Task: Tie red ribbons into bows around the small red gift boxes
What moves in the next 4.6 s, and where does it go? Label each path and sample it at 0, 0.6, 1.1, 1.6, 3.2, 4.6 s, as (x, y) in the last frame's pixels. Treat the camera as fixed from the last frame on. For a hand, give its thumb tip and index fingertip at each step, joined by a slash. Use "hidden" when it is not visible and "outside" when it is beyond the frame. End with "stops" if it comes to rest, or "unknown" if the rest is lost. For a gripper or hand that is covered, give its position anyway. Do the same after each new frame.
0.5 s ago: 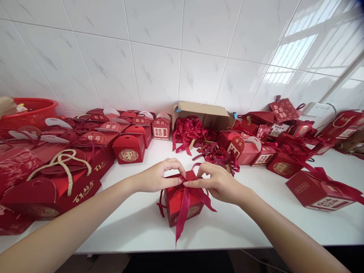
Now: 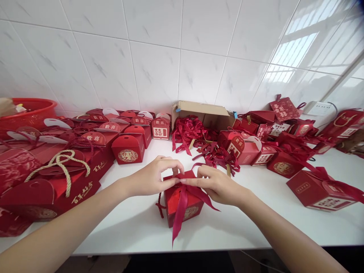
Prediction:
left hand: (178, 179)/(181, 178) (184, 185)/(173, 189) (192, 177)/(176, 182) (189, 186)/(176, 184) (172, 158)/(176, 158) (169, 160)/(170, 159)
right hand: (198, 183)/(181, 183) (196, 189)/(182, 193) (197, 177)/(197, 176) (206, 172)/(207, 173) (192, 173)/(191, 174) (220, 137)/(218, 140)

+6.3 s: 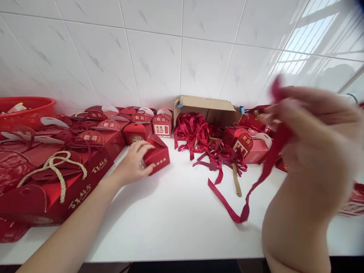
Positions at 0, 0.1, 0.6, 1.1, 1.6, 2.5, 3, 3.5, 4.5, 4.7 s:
small red gift box with gold emblem: (155, 155) (166, 165) (175, 184) (175, 187) (174, 188) (177, 186) (178, 187) (179, 189) (183, 195) (183, 195)
red satin ribbon: (263, 176) (244, 179) (210, 185) (206, 185) (194, 180) (182, 177) (181, 179) (182, 183) (186, 181) (184, 179)
left hand: (154, 165)/(155, 150) (162, 174)/(165, 159) (175, 180)/(178, 168) (181, 172)/(183, 175) (167, 144)/(169, 149) (160, 166)/(159, 160) (161, 169)/(159, 160) (160, 165)/(162, 169) (162, 176)/(155, 181) (149, 174)/(143, 181)
right hand: (256, 115)/(250, 104) (227, 133)/(225, 127) (196, 163)/(194, 156) (190, 169)/(191, 162) (181, 150)/(187, 158) (171, 165)/(174, 172) (174, 166)/(185, 173) (174, 169)/(176, 176) (210, 186)/(215, 189) (214, 197)/(215, 200)

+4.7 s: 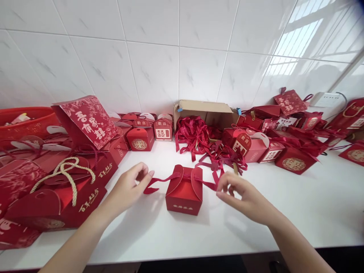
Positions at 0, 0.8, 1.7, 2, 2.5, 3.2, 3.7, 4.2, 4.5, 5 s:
small red gift box with gold emblem: (184, 193) (184, 193) (184, 193) (184, 193) (184, 193) (184, 193) (184, 193) (184, 193) (184, 193) (192, 196)
red satin ribbon: (188, 177) (193, 172) (214, 150) (215, 151) (216, 156) (197, 133) (191, 147) (197, 148) (188, 182) (188, 184)
left hand: (155, 174)/(149, 182) (140, 162)/(151, 158) unknown
right hand: (217, 192)/(218, 196) (234, 171)/(232, 172) (230, 105)/(218, 111) (233, 100)/(218, 111) (236, 109)/(220, 112) (211, 124)/(201, 120) (210, 145)/(192, 149) (232, 143)/(223, 141) (247, 179)/(246, 182) (196, 180)/(209, 190)

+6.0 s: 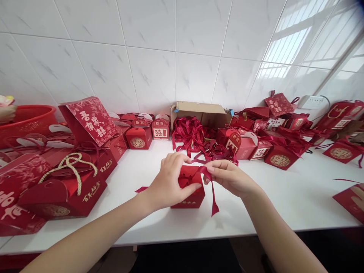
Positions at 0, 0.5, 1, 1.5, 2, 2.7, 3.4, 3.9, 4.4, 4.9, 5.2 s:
small red gift box with gold emblem: (189, 190) (187, 190) (185, 191) (185, 191) (185, 191) (185, 191) (184, 193) (185, 191) (185, 193) (186, 197) (186, 199)
red satin ribbon: (205, 175) (195, 177) (191, 175) (186, 171) (186, 171) (188, 173) (187, 173) (188, 173) (192, 177) (189, 182) (185, 180)
left hand: (193, 179)/(188, 166) (184, 165)/(181, 155) (176, 170)/(169, 181) (192, 157)/(192, 161) (182, 170)/(180, 174) (179, 171)/(181, 174) (180, 171)/(181, 172) (185, 176)/(184, 172) (186, 176)/(186, 178) (185, 178)/(187, 180) (182, 178)/(185, 180)
right hand: (208, 169)/(207, 179) (190, 170)/(186, 173) (188, 168)/(186, 177) (186, 178)/(188, 186) (186, 172)/(188, 174) (191, 174)/(185, 172) (188, 173)/(186, 178) (188, 169)/(184, 174) (199, 173)/(193, 165) (202, 181)/(196, 173) (196, 178)/(185, 178)

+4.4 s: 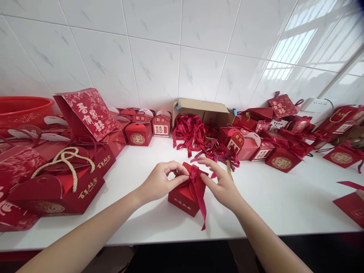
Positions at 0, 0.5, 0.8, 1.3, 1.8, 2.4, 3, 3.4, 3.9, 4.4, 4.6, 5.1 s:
red satin ribbon: (194, 177) (192, 183) (187, 181) (184, 186) (183, 185) (192, 180) (191, 181) (191, 181) (191, 184) (190, 180) (191, 183) (190, 184)
left hand: (188, 176)/(188, 177) (187, 178)/(189, 180) (184, 178)/(187, 180) (185, 169)/(186, 173) (186, 173)/(181, 182) (195, 173)/(179, 176) (193, 178)/(186, 179) (194, 178)/(184, 183) (195, 183)/(181, 184) (191, 177)/(178, 177) (192, 181)/(182, 182) (193, 184)/(185, 184)
right hand: (202, 173)/(196, 165) (205, 182)/(199, 174) (198, 179)/(187, 178) (200, 185)/(182, 190) (200, 183)/(181, 189) (202, 175)/(195, 178) (205, 178)/(202, 170) (200, 176)/(202, 179) (203, 177)/(207, 181) stops

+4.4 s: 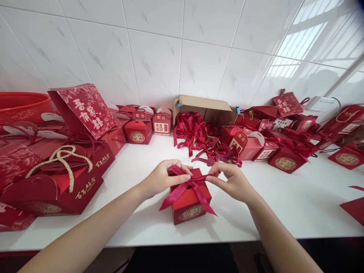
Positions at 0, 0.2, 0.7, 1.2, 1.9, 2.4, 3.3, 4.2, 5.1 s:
small red gift box with gold emblem: (189, 199) (190, 200) (189, 200) (187, 201) (187, 205) (234, 178) (301, 173) (301, 173) hidden
red satin ribbon: (191, 182) (192, 184) (192, 186) (189, 187) (186, 191) (243, 161) (303, 158) (303, 158) hidden
red satin ribbon: hidden hidden hidden hidden hidden hidden (213, 163) (196, 178) (259, 156)
left hand: (192, 179)/(178, 178) (193, 183)/(182, 183) (194, 186)/(186, 186) (178, 158)/(182, 175) (165, 149)/(171, 161) (166, 150)/(171, 160) (173, 156)/(175, 166) (196, 178)/(192, 168) (66, 180)/(44, 160)
right hand: (206, 177)/(209, 180) (206, 177)/(210, 180) (206, 176)/(210, 180) (211, 164)/(206, 168) (189, 188)/(187, 190) (240, 164)/(240, 167) (215, 158)/(213, 158) (195, 164)/(188, 160) (306, 105)/(313, 98)

